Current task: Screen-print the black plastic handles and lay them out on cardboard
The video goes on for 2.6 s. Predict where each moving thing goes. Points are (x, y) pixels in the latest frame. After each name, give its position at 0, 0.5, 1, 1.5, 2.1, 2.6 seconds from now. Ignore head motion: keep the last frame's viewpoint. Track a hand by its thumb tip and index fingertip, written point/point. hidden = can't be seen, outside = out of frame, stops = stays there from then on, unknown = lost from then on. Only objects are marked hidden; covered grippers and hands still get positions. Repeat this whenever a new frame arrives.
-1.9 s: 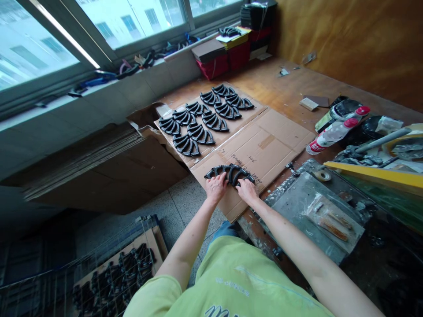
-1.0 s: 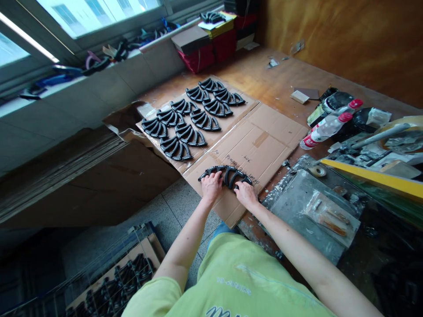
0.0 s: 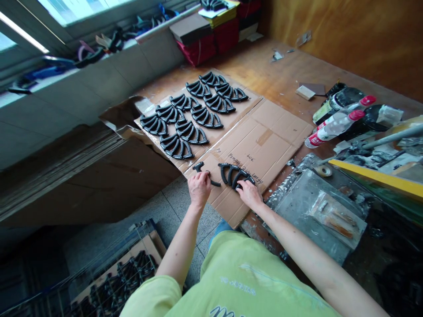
left hand: (207, 177)/(209, 174) (212, 185)/(212, 184) (220, 179)/(218, 177) (221, 179)/(219, 175) (233, 188)/(232, 177) (238, 187)/(234, 181)

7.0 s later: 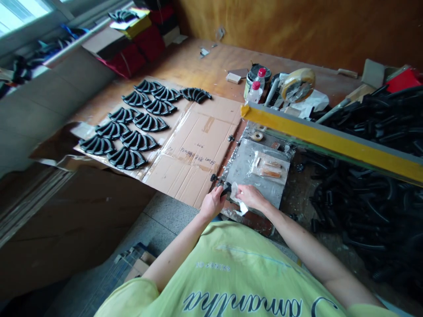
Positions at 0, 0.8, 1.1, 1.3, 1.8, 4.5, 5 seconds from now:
black plastic handle: (225, 190) (227, 191) (225, 190) (226, 189) (228, 190) (302, 164) (303, 168)
white wiping cloth: (239, 199) (241, 205) (237, 189) (241, 200) (248, 201) hidden (323, 120)
right hand: (239, 196)/(240, 197) (236, 196)/(241, 196) (230, 185)/(237, 186) (235, 194)/(240, 195) (241, 195)/(245, 195) unknown

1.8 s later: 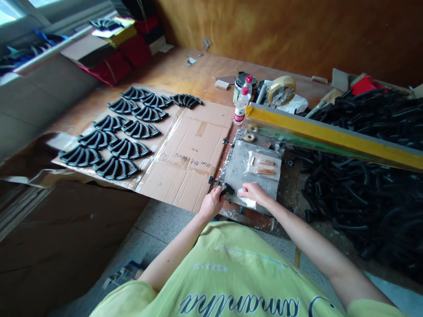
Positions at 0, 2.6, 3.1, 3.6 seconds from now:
black plastic handle: (225, 190) (292, 160) (293, 164) (300, 173)
white wiping cloth: (247, 198) hidden (306, 119) (307, 119)

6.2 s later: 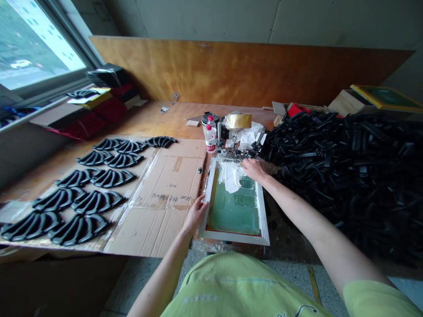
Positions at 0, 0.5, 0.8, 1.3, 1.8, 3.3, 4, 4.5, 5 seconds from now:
screen-printing frame with green mesh: (234, 201) (234, 201) (233, 200) (234, 201) (250, 160) (247, 157) (243, 176) (234, 201) (234, 201)
small wooden squeegee: (244, 165) (234, 169) (234, 184) (235, 179) (238, 146) (238, 146) (238, 146) (235, 163) (234, 178)
left hand: (208, 202)/(207, 196) (208, 201)/(207, 196) (208, 202)/(207, 197) (209, 201)/(207, 196) (195, 154)/(205, 153) (191, 163)/(195, 166) (194, 160)/(206, 165) (208, 201)/(203, 192) (208, 201)/(204, 193)
right hand: (243, 168)/(243, 166) (234, 170)/(233, 170) (240, 186)/(236, 189) (236, 183)/(233, 182) (256, 174)/(256, 171) (240, 187)/(234, 186) (258, 183)/(255, 180) (233, 167)/(231, 163) (238, 181)/(237, 185)

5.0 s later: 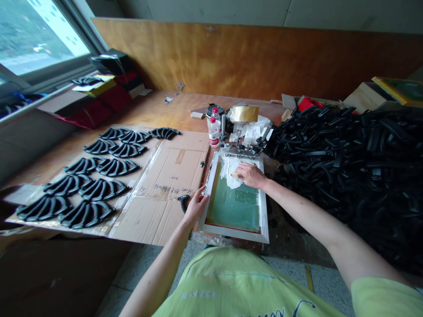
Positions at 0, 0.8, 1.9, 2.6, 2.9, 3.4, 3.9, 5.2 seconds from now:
black plastic handle: hidden (240, 180) (178, 211) (176, 210) stops
black plastic handle: hidden hidden (253, 179) hidden hidden hidden hidden (168, 216)
screen-printing frame with green mesh: (235, 196) (253, 154) (248, 152) (240, 188) (236, 196) (235, 196) (236, 197) (246, 156)
small wooden squeegee: (236, 174) (246, 142) (246, 142) (246, 142) (243, 155) (238, 177) (241, 151) (242, 140)
left hand: (208, 195)/(205, 187) (200, 144)/(210, 147) (185, 186)/(184, 194) (201, 169)/(209, 170) (210, 191)/(205, 182) (209, 192)/(206, 185) (208, 186)/(206, 179) (175, 215)/(171, 226)
right hand: (240, 177)/(239, 181) (259, 170)/(259, 165) (251, 184)/(250, 177) unknown

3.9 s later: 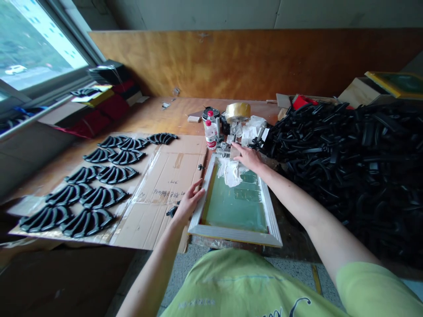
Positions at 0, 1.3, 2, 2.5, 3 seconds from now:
black plastic handle: hidden (273, 178) (236, 182) hidden hidden
screen-printing frame with green mesh: (235, 198) (242, 157) (244, 156) (234, 198) (235, 197)
small wooden squeegee: (235, 152) (236, 141) (236, 141) (235, 155) (232, 178)
left hand: (205, 189)/(204, 181) (175, 219)/(172, 230) (192, 148)/(205, 150) (206, 196)/(203, 188) (206, 197)/(204, 191)
right hand: (236, 157)/(234, 145) (267, 184)/(266, 181) (246, 187)/(237, 181) (240, 160)/(238, 149) (237, 180)/(236, 182)

